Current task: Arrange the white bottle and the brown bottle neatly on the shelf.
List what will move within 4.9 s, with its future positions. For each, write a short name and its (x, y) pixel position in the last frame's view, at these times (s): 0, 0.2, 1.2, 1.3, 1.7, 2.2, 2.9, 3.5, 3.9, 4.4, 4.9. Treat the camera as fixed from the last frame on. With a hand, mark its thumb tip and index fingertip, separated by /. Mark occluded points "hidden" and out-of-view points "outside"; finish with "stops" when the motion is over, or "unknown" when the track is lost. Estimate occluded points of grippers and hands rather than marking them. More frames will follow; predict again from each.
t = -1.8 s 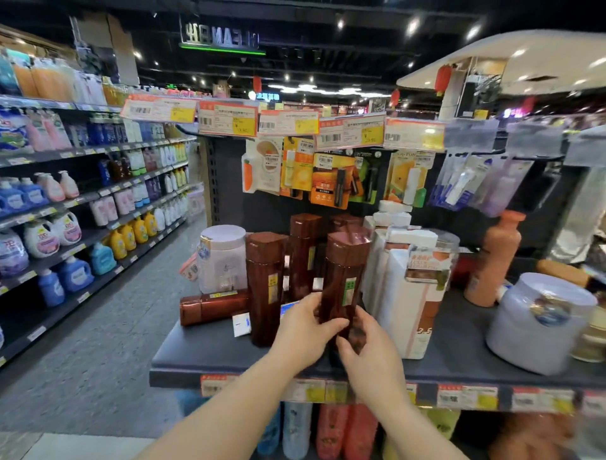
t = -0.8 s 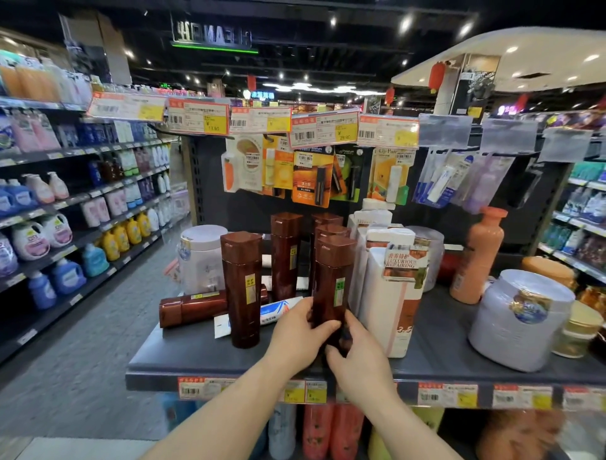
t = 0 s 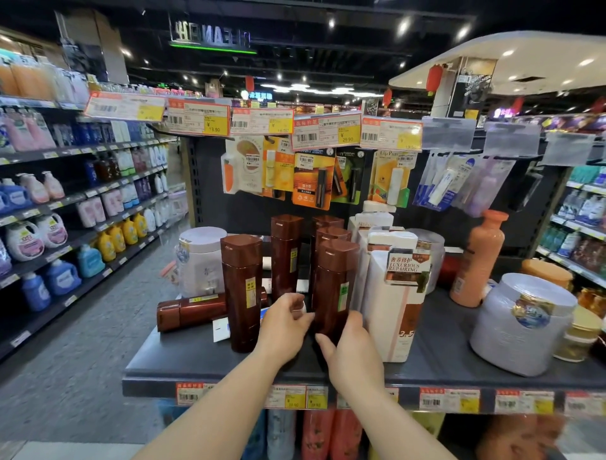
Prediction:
brown bottle with yellow label: (243, 293) (243, 293) (243, 293) (243, 293) (243, 293) (243, 293) (243, 293) (242, 290) (269, 293) (268, 288) (276, 273)
white and blue tube: (222, 329) (222, 329) (222, 329) (222, 329) (222, 329) (222, 329) (222, 329) (210, 325) (213, 330) (157, 351) (172, 341)
left hand: (311, 313)/(302, 294) (321, 321)/(310, 296) (321, 312)/(316, 291) (323, 311)/(315, 290) (311, 299)/(309, 290) (328, 324)/(328, 306) (262, 319)/(256, 311) (232, 328)/(232, 302) (214, 338)/(216, 331) (180, 345)/(183, 331) (211, 342)/(213, 317)
right hand: (318, 329)/(339, 319) (324, 333)/(346, 322) (327, 334)/(343, 318) (327, 334)/(344, 319) (321, 328)/(338, 317) (323, 329)/(337, 313) (278, 338)/(292, 321) (235, 332)/(256, 319) (261, 333)/(282, 314) (262, 325)/(284, 309) (272, 311)/(293, 296)

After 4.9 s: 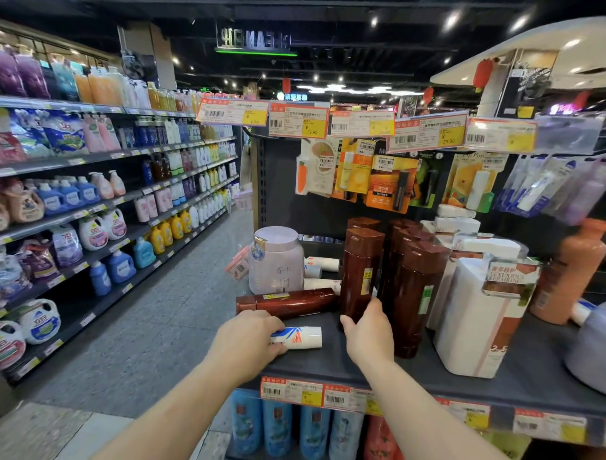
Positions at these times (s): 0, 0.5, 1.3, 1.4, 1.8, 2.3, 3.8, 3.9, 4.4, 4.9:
brown bottle with yellow label: (287, 304) (287, 304) (286, 304) (287, 305) (287, 305) (324, 263) (342, 293) (353, 297) (368, 299) (366, 297)
left hand: (291, 339)/(290, 315) (294, 326)/(284, 302) (262, 306)/(242, 286) (265, 312)/(249, 288) (263, 320)/(257, 298) (310, 310)/(299, 287) (321, 262)/(310, 225) (340, 269)/(334, 231) (364, 337)/(359, 308) (364, 342)/(356, 309)
right hand: (345, 313)/(365, 299) (347, 311)/(370, 297) (326, 327)/(362, 304) (325, 329)/(358, 304) (324, 328)/(345, 305) (299, 295)/(308, 285) (352, 355)/(357, 332) (348, 353)/(357, 332) (353, 349)/(364, 337) (357, 350)/(363, 340)

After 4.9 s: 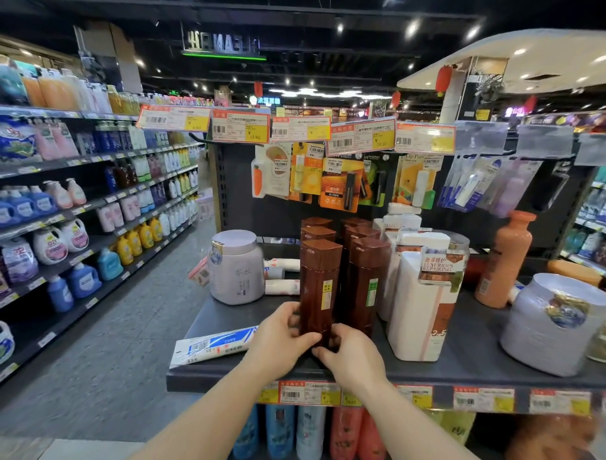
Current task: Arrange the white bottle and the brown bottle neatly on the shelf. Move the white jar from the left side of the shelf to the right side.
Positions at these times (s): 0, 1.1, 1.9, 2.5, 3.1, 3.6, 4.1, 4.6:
white and blue tube: (222, 344) (236, 339) (235, 332) (237, 325) stops
white jar with foil sticker: (236, 267) (236, 267) (236, 267) (228, 264) (176, 257) outside (547, 402) (603, 370)
white jar with foil sticker: (553, 322) (553, 322) (553, 322) (553, 322) (553, 322) (553, 322) (553, 322) (570, 311)
left hand: (318, 337)/(310, 306) (249, 350)/(239, 309) (227, 337)/(227, 319) (235, 276)/(224, 236) (181, 273)/(188, 229) outside/(319, 362) outside/(506, 317) outside/(552, 307)
right hand: (312, 345)/(318, 335) (276, 359)/(283, 361) (233, 336)/(235, 312) (223, 276)/(271, 245) (165, 274)/(223, 235) outside/(426, 414) (539, 437)/(605, 378) (567, 344)/outside

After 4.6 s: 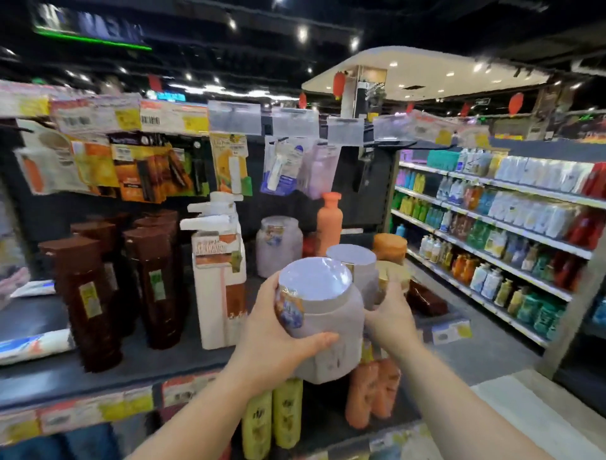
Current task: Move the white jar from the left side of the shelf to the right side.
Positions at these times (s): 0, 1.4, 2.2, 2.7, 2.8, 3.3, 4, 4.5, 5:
white jar with foil sticker: (320, 319) (305, 295) (309, 288) (297, 290) (297, 291) (303, 288) stops
white jar with foil sticker: (354, 272) (287, 252) (294, 242) (294, 242) (294, 242) (294, 242) (286, 245) stops
left hand: (333, 338)/(297, 271) (325, 311)/(280, 263) (332, 294)/(266, 252) (320, 299)/(259, 275) (320, 298)/(255, 276) (313, 292)/(261, 259) (315, 276)/(294, 251) stops
right hand: (342, 301)/(388, 267) (292, 276)/(304, 246) (325, 291)/(319, 269) (310, 297)/(305, 273) (310, 296)/(305, 274) (321, 262)/(317, 254) (295, 266)/(295, 251) (304, 255)/(306, 247) (291, 257)/(293, 238)

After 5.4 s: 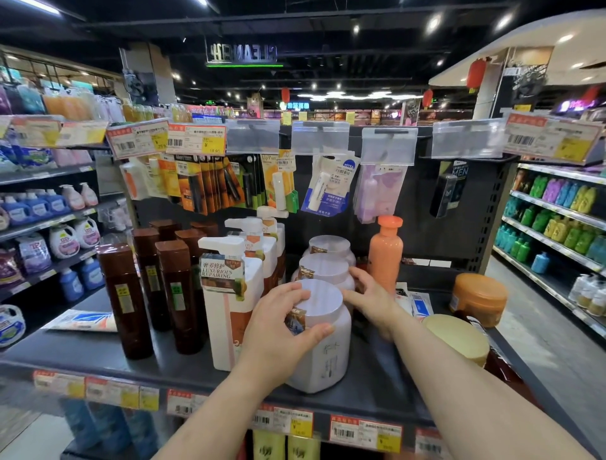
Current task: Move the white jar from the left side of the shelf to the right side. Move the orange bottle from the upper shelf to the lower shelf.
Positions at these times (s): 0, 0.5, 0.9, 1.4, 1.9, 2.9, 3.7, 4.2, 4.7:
orange bottle: (384, 264) (384, 264) (384, 264) (384, 264) (383, 269) (399, 284) outside outside outside
left hand: (329, 325)/(311, 287) (329, 324)/(311, 286) (330, 323)/(311, 285) (330, 323)/(311, 285) (330, 325)/(311, 289) (339, 323)/(310, 286) outside outside outside
right hand: (332, 287)/(344, 264) (321, 273)/(334, 251) (322, 274)/(333, 249) (318, 273)/(332, 246) (380, 249)/(396, 246) (383, 279)/(419, 244) outside outside outside

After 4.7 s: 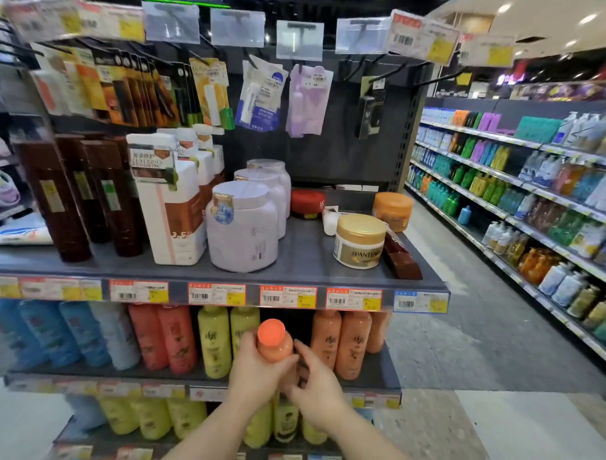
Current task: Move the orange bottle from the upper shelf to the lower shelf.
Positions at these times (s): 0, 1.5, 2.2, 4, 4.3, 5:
orange bottle: (276, 359) (394, 349) (389, 347) hidden (377, 341) (377, 341)
left hand: (300, 360)/(269, 338) (346, 341)/(344, 335) (330, 358)/(330, 351) (290, 351)/(288, 349) (259, 325)/(256, 316) (271, 334)/(268, 320)
right hand: (280, 384)/(292, 342) (392, 347)/(401, 320) (375, 350)/(389, 324) unknown

